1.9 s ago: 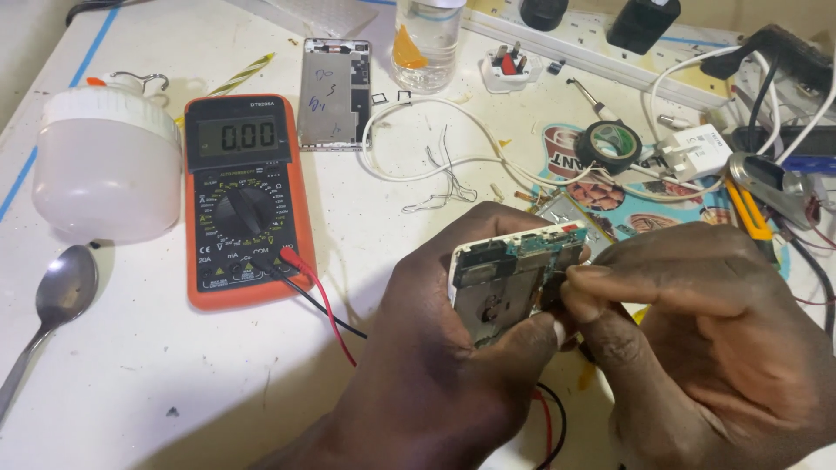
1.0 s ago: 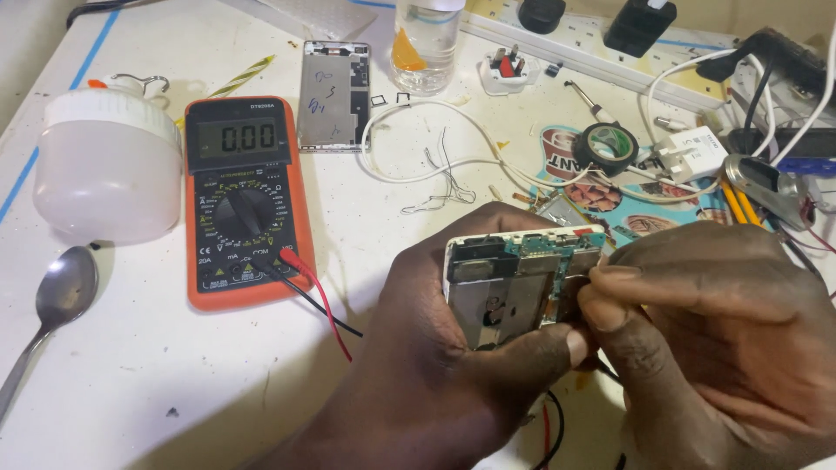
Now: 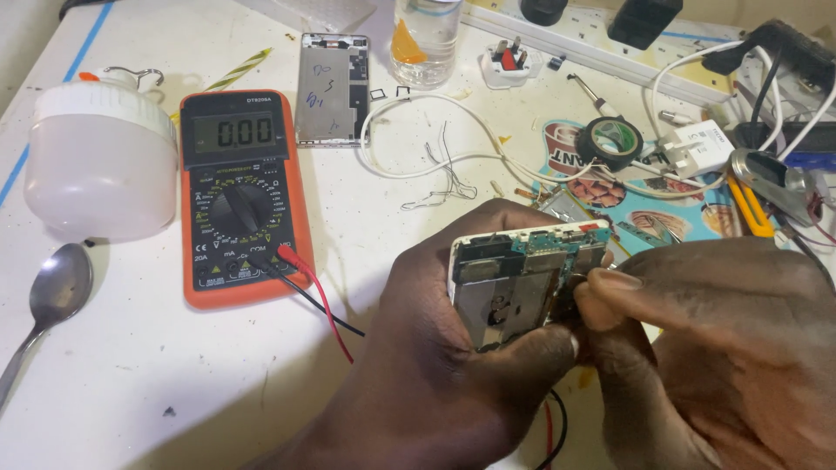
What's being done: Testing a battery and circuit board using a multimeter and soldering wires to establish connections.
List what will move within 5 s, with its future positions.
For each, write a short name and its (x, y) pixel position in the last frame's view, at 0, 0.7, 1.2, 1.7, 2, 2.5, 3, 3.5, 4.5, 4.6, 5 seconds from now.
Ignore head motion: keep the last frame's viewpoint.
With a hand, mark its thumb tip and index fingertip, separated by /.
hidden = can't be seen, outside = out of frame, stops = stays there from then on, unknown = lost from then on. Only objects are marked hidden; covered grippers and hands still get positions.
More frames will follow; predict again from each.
opened phone chassis with circuit board: (522, 300) (513, 307) (509, 305) (510, 310) (516, 320) (507, 302) (354, 199) (446, 281) (448, 275) (451, 279) (437, 274)
left hand: (575, 326)/(579, 275) (553, 312)/(566, 277) (540, 316)/(557, 277) (577, 327)/(556, 270) (599, 341)/(577, 284) (575, 315)/(558, 262) (432, 164)/(413, 116) (518, 246)/(480, 202) (520, 228)/(503, 203) (520, 233)/(514, 217) (501, 220)/(485, 204)
right hand: (556, 284)/(580, 266) (565, 291)/(581, 274) (560, 294)/(574, 277) (598, 285)/(616, 258) (606, 296)/(625, 265) (591, 271)/(612, 240) (625, 180)/(631, 157) (534, 236)/(526, 218) (539, 230)/(550, 220) (544, 231)/(547, 223) (564, 235)/(543, 220)

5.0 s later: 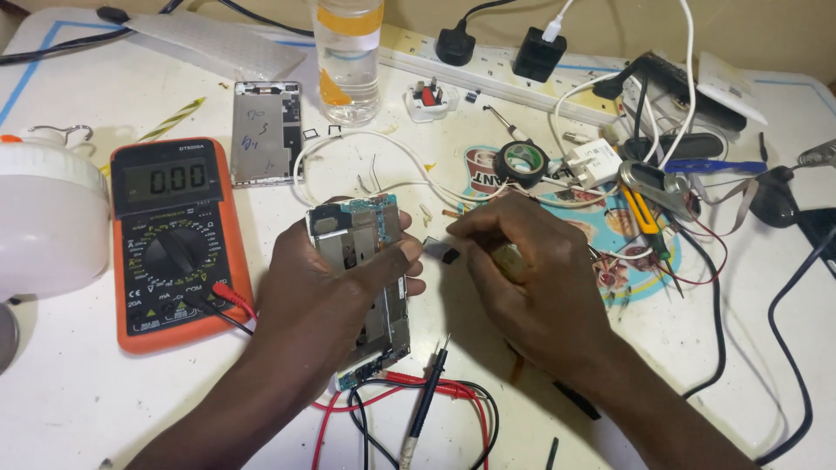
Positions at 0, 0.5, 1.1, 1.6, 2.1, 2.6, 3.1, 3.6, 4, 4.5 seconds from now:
opened phone chassis with circuit board: (366, 292) (368, 295) (388, 312) (426, 345) (423, 339) (412, 325) (391, 311) (401, 313) (408, 307) (411, 309)
purple and white screwdriver: hidden hidden hidden (673, 89) (636, 169) (588, 255) (542, 265) (556, 289) (559, 308) (563, 308)
left hand: (416, 240)/(405, 227) (420, 264)/(415, 225) (449, 290)/(446, 236) (484, 330)/(487, 276) (485, 299)/(496, 279) (449, 271)/(469, 249) (439, 254)/(430, 231) (442, 270)/(446, 233) (455, 273)/(451, 237) (459, 274)/(450, 242)
right hand: (472, 247)/(453, 236) (669, 155)/(659, 152) (548, 183)/(543, 152) (716, 155)/(708, 119) (664, 174)/(647, 203) (557, 265)/(533, 232) (461, 264)/(496, 256) (466, 269)/(508, 268) (472, 282)/(499, 287) (480, 277)/(523, 280)

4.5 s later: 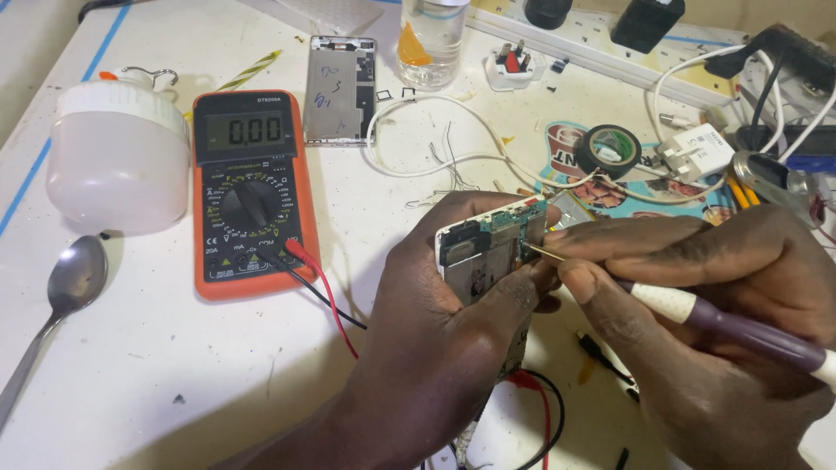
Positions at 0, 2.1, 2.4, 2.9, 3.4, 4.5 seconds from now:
opened phone chassis with circuit board: (494, 290) (509, 319) (508, 323) (511, 325) (513, 331) (517, 328)
purple and white screwdriver: (692, 311) (757, 317) (748, 323) (748, 324) (746, 331) (707, 373)
left hand: (556, 257)/(545, 221) (592, 301)/(584, 244) (596, 306)/(587, 258) (601, 322)/(589, 259) (599, 325)/(591, 262) (602, 346)/(594, 266)
right hand: (583, 264)/(640, 272) (639, 285)/(632, 272) (643, 293)/(637, 266) (649, 300)/(642, 276) (637, 289)/(626, 276) (626, 332)/(611, 320)

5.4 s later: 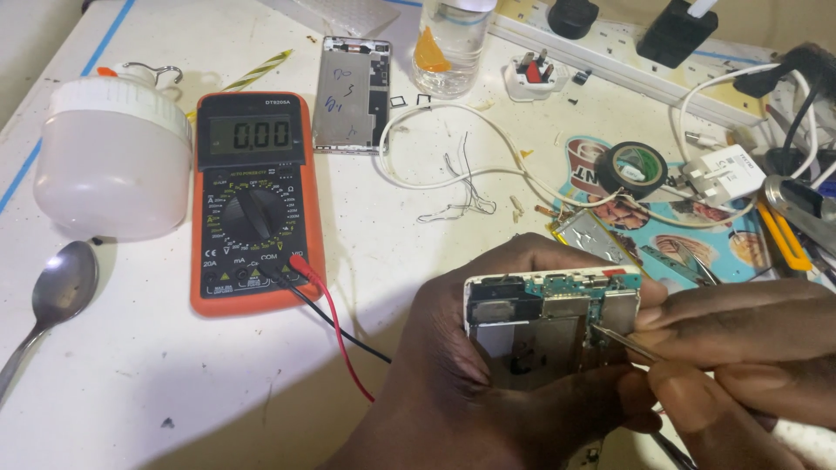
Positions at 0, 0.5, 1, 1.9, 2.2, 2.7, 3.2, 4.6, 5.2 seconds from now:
opened phone chassis with circuit board: (549, 366) (541, 365) (548, 385) (550, 393) (546, 385) (480, 302) (456, 250) (490, 301) (498, 319)
purple and white screwdriver: (777, 431) (780, 409) (831, 302) (834, 330) (770, 300) (630, 357) (548, 391) stops
white cable: (525, 172) (525, 172) (525, 172) (525, 172) (525, 172) (525, 172) (525, 172) (525, 172) (475, 124)
left hand: (655, 388)/(642, 303) (646, 379)/(628, 303) (654, 393)/(629, 300) (634, 426)/(629, 314) (623, 376)/(611, 292) (508, 147)/(464, 131) (413, 145)/(394, 131) (473, 261)/(444, 232) (547, 205)/(575, 175)
right hand: (719, 370)/(657, 337) (668, 356)/(674, 352) (756, 287)/(751, 281) (709, 281)/(722, 247) (652, 252)/(672, 237) (554, 278)/(607, 317) (704, 232)/(721, 252) unknown

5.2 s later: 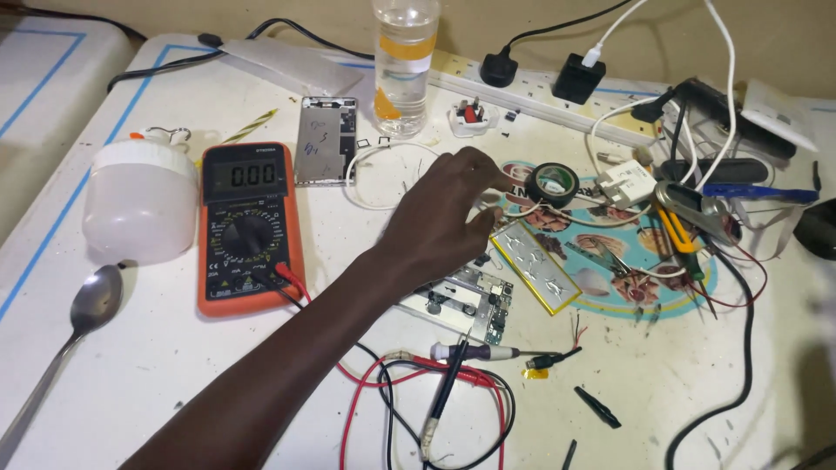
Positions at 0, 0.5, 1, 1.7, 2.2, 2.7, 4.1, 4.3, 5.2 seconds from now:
soldering iron: hidden (672, 200) (627, 222) (616, 227) (613, 226) (612, 228) (612, 224) (612, 226) (666, 179)
white cable: (438, 157) (449, 167) (449, 169) (451, 172) stops
left hand: (493, 213)/(512, 189) (481, 222)/(487, 212) (481, 225)/(493, 225) (475, 227)/(492, 234) (476, 226)/(491, 233) (476, 226)/(491, 230) (477, 224)/(490, 229) (477, 225)/(491, 231) (488, 218)/(497, 225)

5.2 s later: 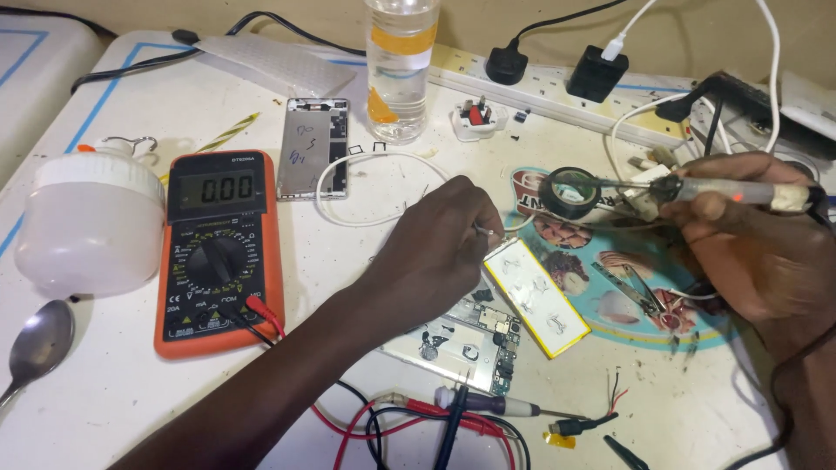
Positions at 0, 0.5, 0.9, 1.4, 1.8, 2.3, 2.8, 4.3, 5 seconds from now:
soldering iron: (690, 189) (695, 203) (695, 228) (662, 236) (646, 238) (644, 240) stops
silver battery with yellow edges: (536, 298) (557, 309) (548, 329) stops
white cable: (448, 183) (454, 196) (462, 208) (458, 207) stops
left hand: (483, 238)/(494, 245) (523, 243)/(521, 249) (529, 253)/(526, 262) (499, 270)/(508, 269) (490, 270)/(502, 276) (492, 271)/(499, 280) (487, 273)/(502, 277) (487, 270)/(504, 275) (490, 267)/(501, 274)
right hand: (709, 200)/(702, 177) (706, 202)/(708, 187) (710, 221)/(709, 211) (671, 220)/(676, 220) (655, 225)/(654, 225) (644, 228)/(652, 228) (646, 238)/(658, 237) (646, 233)/(659, 230) (646, 249)/(662, 237)

